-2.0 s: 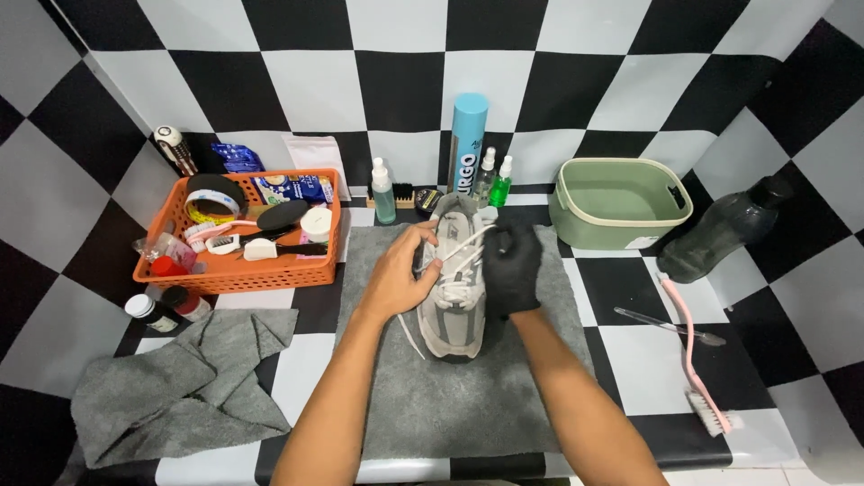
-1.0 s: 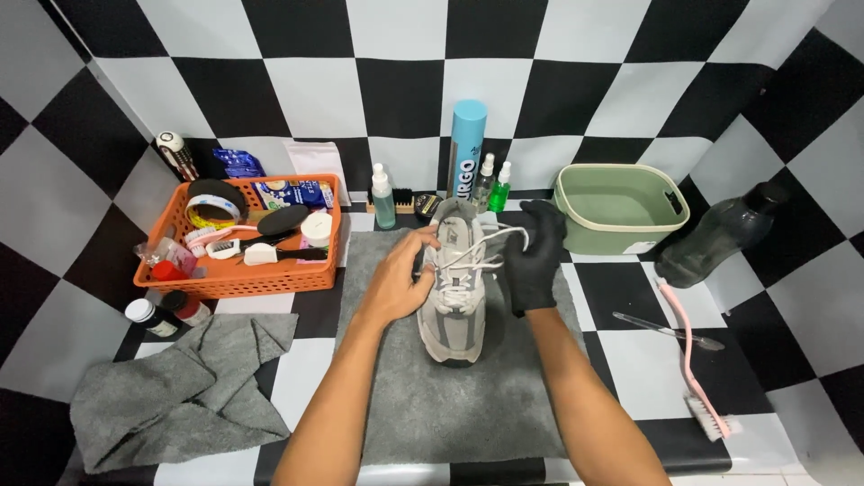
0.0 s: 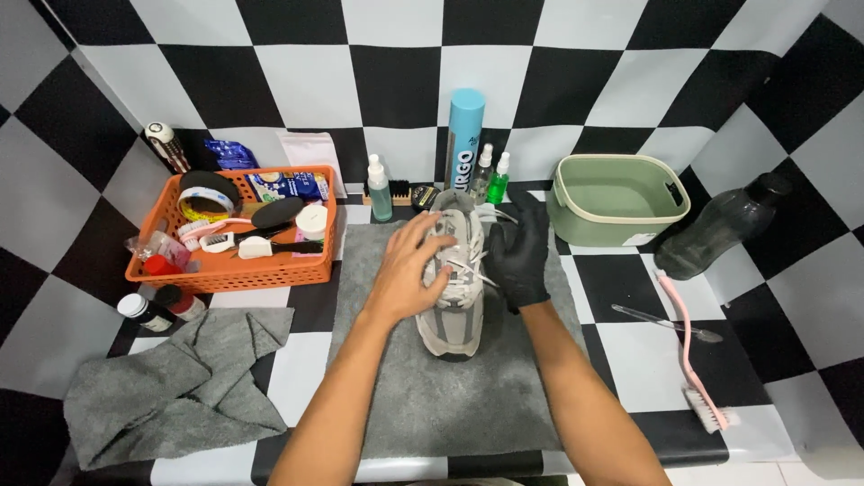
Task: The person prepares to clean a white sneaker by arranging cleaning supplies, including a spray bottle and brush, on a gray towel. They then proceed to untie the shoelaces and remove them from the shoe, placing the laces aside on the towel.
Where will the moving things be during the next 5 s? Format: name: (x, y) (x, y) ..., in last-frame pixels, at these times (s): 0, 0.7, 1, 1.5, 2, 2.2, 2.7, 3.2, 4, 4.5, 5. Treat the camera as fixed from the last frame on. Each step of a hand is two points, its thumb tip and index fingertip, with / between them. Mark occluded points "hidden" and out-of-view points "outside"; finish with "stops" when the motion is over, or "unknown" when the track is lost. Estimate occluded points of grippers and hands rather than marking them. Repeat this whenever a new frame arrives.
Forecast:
white shoelace: (462, 270) (421, 269) (445, 283) (465, 279) (453, 277) (465, 275) (465, 273) (445, 273) (457, 272) (461, 277) (464, 275)
left hand: (448, 268)/(455, 244) (287, 227)/(327, 264) (410, 233)/(415, 234) (461, 273)/(466, 266) (437, 266)/(444, 273) (464, 269)/(463, 252) (460, 271)/(462, 269) (417, 256)/(430, 241) (448, 258)/(448, 261) (452, 264)/(459, 243) (463, 273)/(462, 267)
right hand: (496, 225)/(506, 192) (489, 229)/(478, 218) (489, 228)/(476, 219) stops

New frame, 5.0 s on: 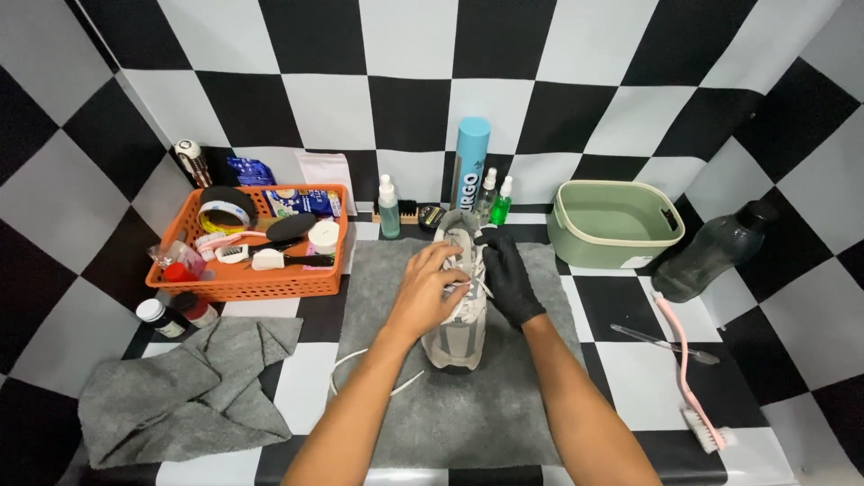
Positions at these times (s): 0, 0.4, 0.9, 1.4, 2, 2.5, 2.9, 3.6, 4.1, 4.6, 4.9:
white shoelace: (467, 290) (444, 280) (460, 290) (437, 301) (450, 311) (456, 307) (457, 304) (457, 306) (469, 289) (459, 306) (471, 289)
left hand: (466, 289)/(465, 283) (406, 241)/(410, 244) (457, 278)/(460, 261) (413, 253)/(406, 270) (441, 291)/(446, 282) stops
right hand: (487, 244)/(476, 240) (486, 247)/(475, 241) (487, 244)/(475, 239) (486, 245)/(475, 240) (463, 291)/(463, 285) (457, 280)/(474, 281) (456, 279)/(471, 284) (458, 290)/(463, 289) (493, 249)/(498, 249) (471, 273)/(479, 275) (548, 232)/(561, 239)

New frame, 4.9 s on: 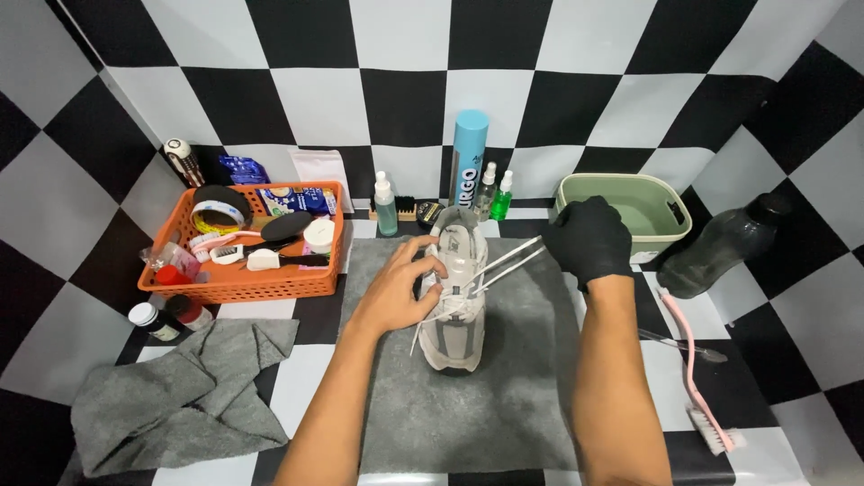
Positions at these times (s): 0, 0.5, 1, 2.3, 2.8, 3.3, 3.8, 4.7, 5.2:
white shoelace: (471, 288) (450, 307) (483, 280) (465, 304) (457, 305) (465, 306) (451, 309) (464, 305) (451, 306)
left hand: (437, 290)/(442, 279) (436, 286)/(445, 268) (439, 286)/(448, 270) (453, 301)/(453, 294) (443, 298)/(444, 291) (451, 297)/(453, 296) (440, 285)/(437, 278) (462, 304)/(459, 294) (435, 296)/(443, 295)
right hand: (550, 227)/(564, 234) (469, 281)/(474, 273) (579, 224)/(585, 229) (462, 240)/(463, 246) stops

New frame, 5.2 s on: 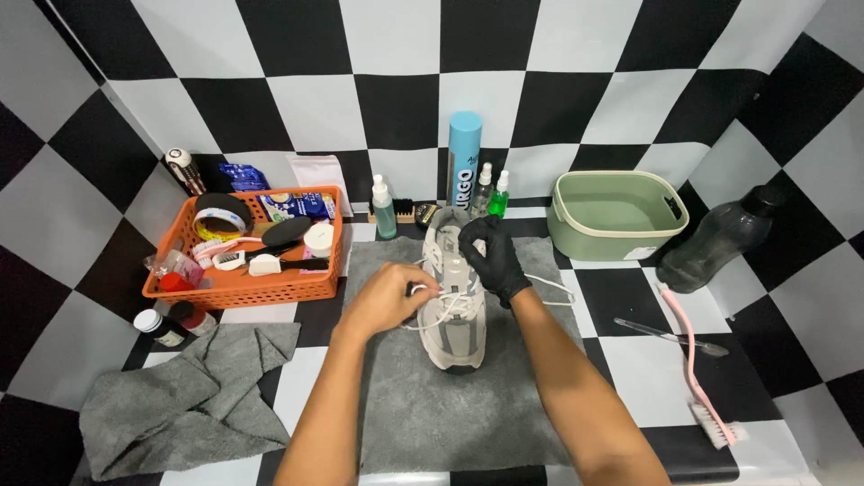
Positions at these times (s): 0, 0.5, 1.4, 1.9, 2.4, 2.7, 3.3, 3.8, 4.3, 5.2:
white shoelace: (447, 305) (451, 305) (452, 303) (456, 305) (439, 287) (451, 301) (436, 278) (452, 303) (455, 303) (456, 294)
left hand: (431, 296)/(439, 295) (436, 300)/(440, 297) (434, 288)/(432, 291) (445, 292)/(455, 276) (405, 245)/(412, 245) (424, 260)/(427, 233) (388, 241)/(399, 240) (450, 307)/(454, 301) (446, 300)/(441, 308) (451, 291)/(451, 289)

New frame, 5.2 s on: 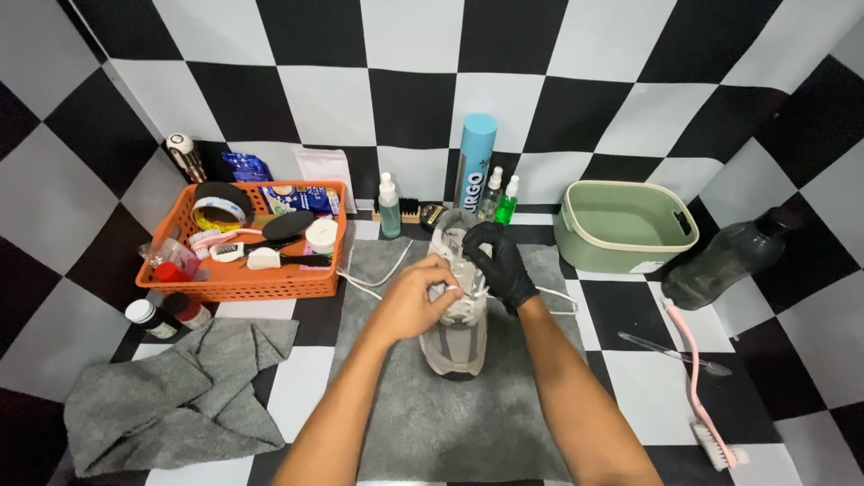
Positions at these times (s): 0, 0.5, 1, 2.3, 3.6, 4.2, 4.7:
white shoelace: (462, 301) (461, 292) (464, 298) (465, 297) (460, 297) (433, 281) (462, 298)
left hand: (457, 297)/(457, 295) (461, 300)/(460, 288) (457, 299)/(455, 301) (454, 301)/(455, 301) (447, 299)/(451, 297) (389, 242)/(392, 241) (454, 293)/(464, 281)

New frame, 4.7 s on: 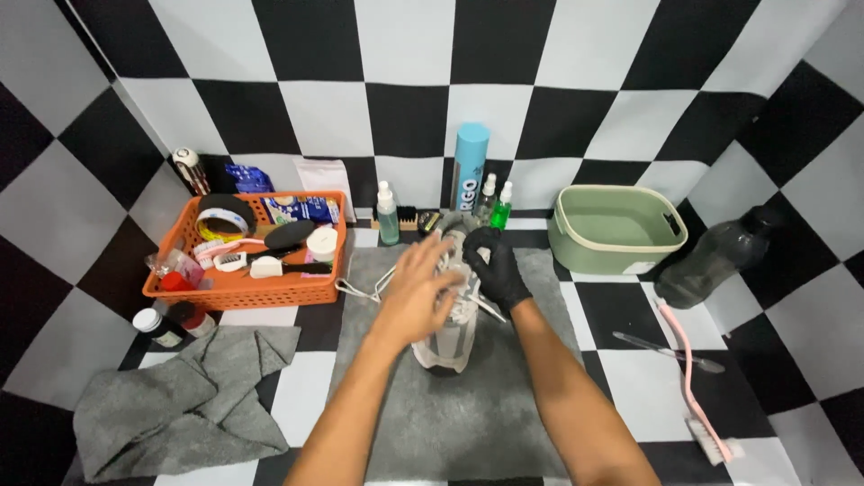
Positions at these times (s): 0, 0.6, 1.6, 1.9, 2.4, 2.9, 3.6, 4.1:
white shoelace: (460, 301) (453, 287) (470, 303) (468, 300) (462, 307) (439, 306) (385, 298) (383, 299)
left hand: (453, 296)/(462, 285) (435, 273)/(438, 273) (472, 304)/(473, 282) (469, 308)/(473, 298) (462, 299)/(462, 299) (425, 279)/(421, 277) (450, 304)/(450, 306) (457, 300)/(456, 299)

